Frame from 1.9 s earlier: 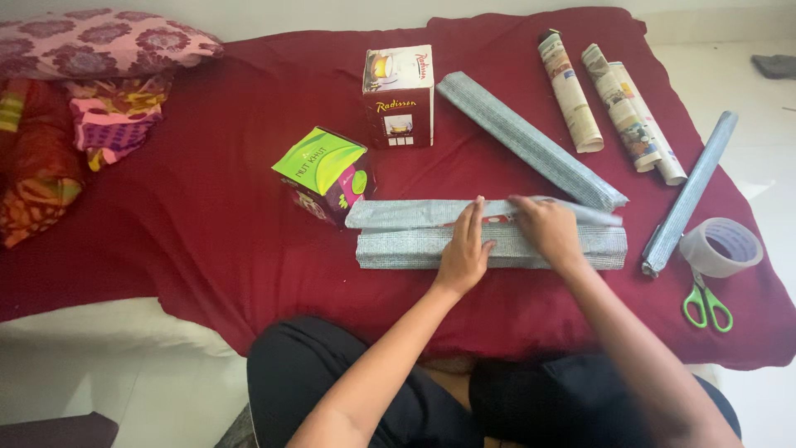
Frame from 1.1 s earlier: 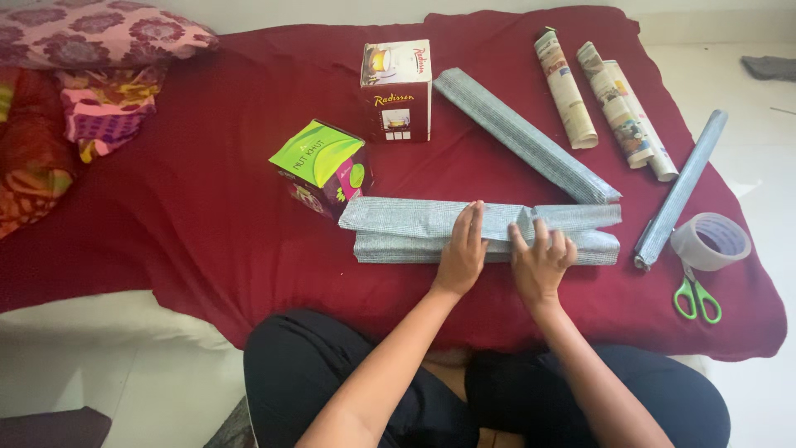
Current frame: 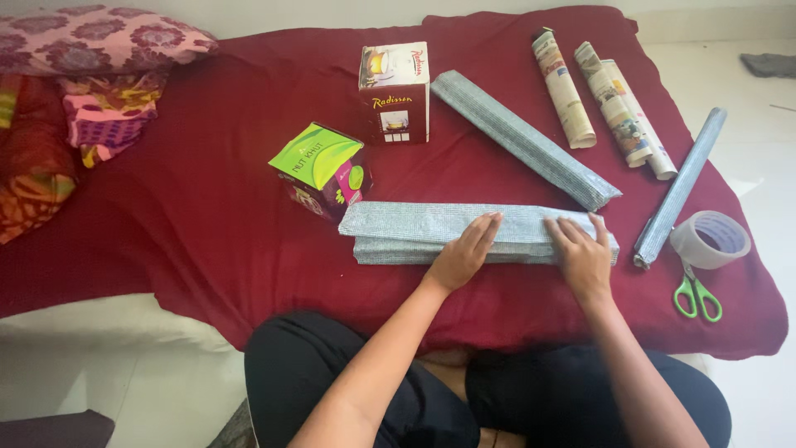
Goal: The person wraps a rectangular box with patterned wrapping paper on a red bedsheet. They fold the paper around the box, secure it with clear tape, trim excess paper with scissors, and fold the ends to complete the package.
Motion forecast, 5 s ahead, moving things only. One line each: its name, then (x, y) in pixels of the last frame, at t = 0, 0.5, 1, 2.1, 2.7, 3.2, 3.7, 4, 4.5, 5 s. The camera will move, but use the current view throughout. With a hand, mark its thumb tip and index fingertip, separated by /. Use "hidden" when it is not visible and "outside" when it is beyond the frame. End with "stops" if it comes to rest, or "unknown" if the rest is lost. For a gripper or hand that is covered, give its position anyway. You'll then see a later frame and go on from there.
left hand: (484, 238)/(497, 212) (491, 241)/(498, 211) (442, 260)/(441, 196) (426, 217)/(454, 172) (437, 185)/(448, 139) (439, 191)/(449, 141) (439, 191)/(451, 141) (440, 194)/(450, 143) (444, 194)/(449, 143) (471, 236)/(458, 195)
right hand: (561, 239)/(548, 218) (532, 255)/(522, 227) (493, 257)/(488, 228) (493, 240)/(481, 216) (460, 245)/(462, 231) (458, 233)/(459, 224) (460, 232)/(463, 221) (459, 229)/(458, 214) (459, 231)/(467, 224) (465, 219)/(463, 206)

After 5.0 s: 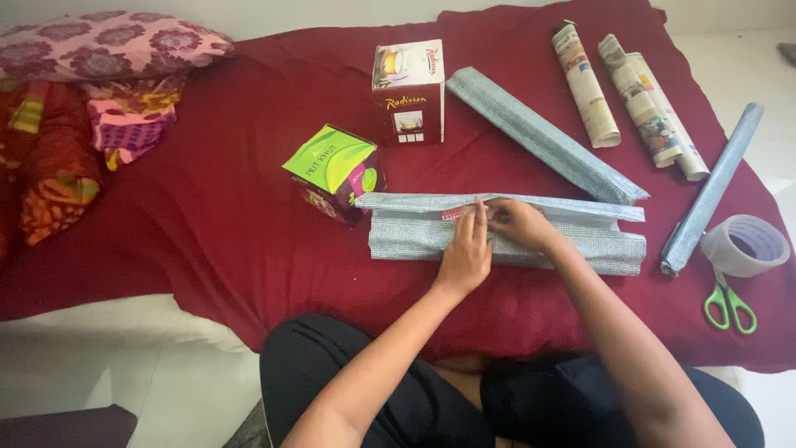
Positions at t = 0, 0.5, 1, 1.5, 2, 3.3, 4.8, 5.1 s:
left hand: (490, 241)/(476, 199) (493, 243)/(465, 200) (494, 246)/(463, 202) (495, 244)/(466, 204) (489, 240)/(479, 216) (496, 223)/(463, 183) (489, 222)/(433, 190) (490, 221)/(434, 188)
right hand: (485, 222)/(482, 208) (490, 232)/(500, 214) (480, 224)/(470, 208) (503, 210)/(502, 181) (504, 240)/(492, 219) (499, 258)/(508, 224) (469, 205)/(474, 188) (476, 200)/(478, 183)

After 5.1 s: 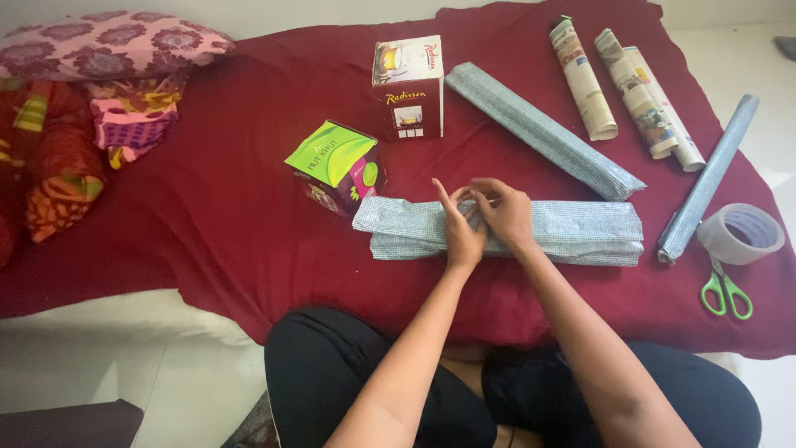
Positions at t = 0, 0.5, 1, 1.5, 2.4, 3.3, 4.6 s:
left hand: (487, 215)/(432, 182) (488, 212)/(433, 182) (489, 216)/(436, 179) (480, 223)/(481, 208) (471, 244)/(478, 231) (476, 236)/(476, 232) (479, 240)/(477, 234)
right hand: (474, 193)/(476, 177) (478, 204)/(472, 185) (493, 199)/(488, 186) (506, 228)/(501, 217) (489, 245)/(492, 225) (494, 243)/(490, 221) (492, 236)/(502, 220)

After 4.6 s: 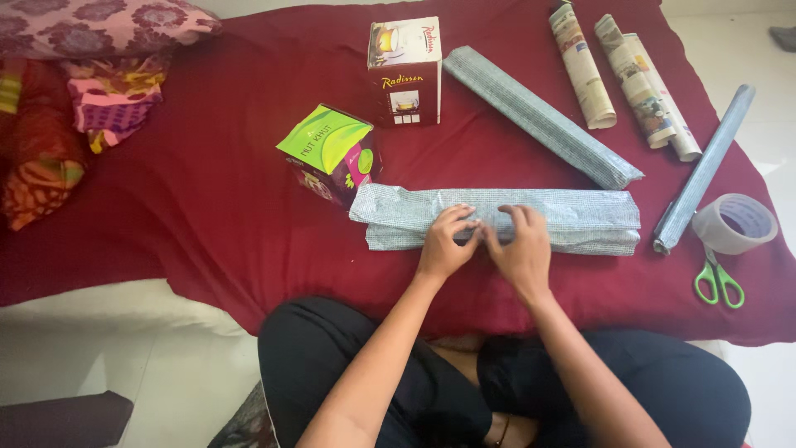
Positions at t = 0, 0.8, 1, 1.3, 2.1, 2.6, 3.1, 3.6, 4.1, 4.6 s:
left hand: (478, 230)/(476, 223) (474, 229)/(474, 222) (475, 230)/(476, 222) (475, 230)/(477, 223) (477, 233)/(479, 215) (478, 233)/(477, 216) (485, 240)/(486, 216) (479, 254)/(487, 217) (464, 241)/(485, 216) (490, 252)/(495, 183)
right hand: (491, 226)/(502, 210) (478, 249)/(482, 226) (475, 249)/(487, 224) (499, 250)/(516, 227) (492, 242)/(488, 221) (522, 231)/(525, 214) (500, 244)/(498, 225) (508, 254)/(501, 229) (510, 248)/(502, 226) (538, 248)/(545, 236)

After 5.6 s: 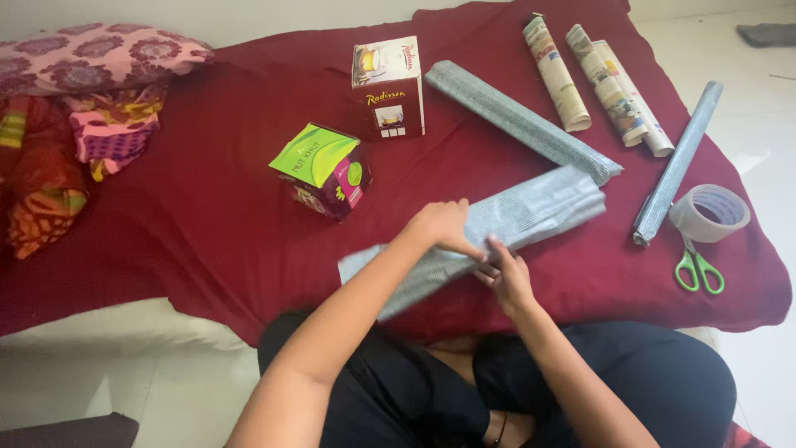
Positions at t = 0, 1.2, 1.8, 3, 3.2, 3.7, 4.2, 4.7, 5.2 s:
blue patterned wrapping paper sheet around a box: (479, 234) (463, 219) (462, 219) (458, 217) stops
left hand: (477, 261)/(456, 210) (440, 232)/(439, 221) (437, 256)/(444, 229) (432, 268)/(451, 259) (428, 268)/(455, 260) (443, 248)/(417, 224) (457, 242)/(420, 239) (451, 248)/(438, 240) (451, 249)/(451, 251)
right hand: (496, 237)/(491, 245) (481, 191)/(487, 195) (496, 255)/(490, 223) (493, 282)/(466, 258) (492, 276)/(468, 253) (485, 241)/(495, 221) (466, 236)/(478, 249) (462, 251)/(481, 247) (469, 250)/(472, 251)

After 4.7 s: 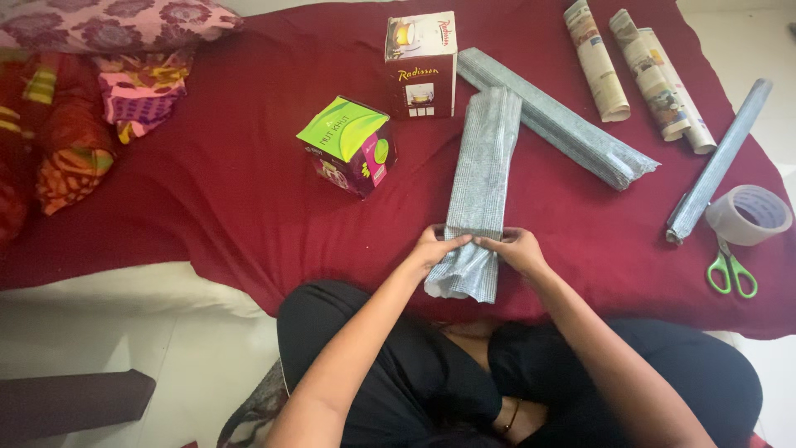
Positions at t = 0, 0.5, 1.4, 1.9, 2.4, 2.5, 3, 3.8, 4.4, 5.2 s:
left hand: (468, 236)/(455, 227) (469, 237)/(468, 240) (459, 220)/(462, 226) (461, 234)/(448, 193) (452, 286)/(465, 246) (445, 290)/(462, 254) (470, 318)/(470, 288) (420, 244)/(431, 250) (484, 266)/(454, 207) (459, 269)/(456, 231)
right hand: (480, 240)/(499, 237) (487, 239)/(490, 240) (477, 252)/(487, 233) (494, 237)/(493, 241) (490, 248)/(489, 247) (491, 246)/(491, 249) (481, 245)/(475, 255) (469, 271)/(460, 276) (491, 248)/(488, 212) (473, 247)/(463, 227)

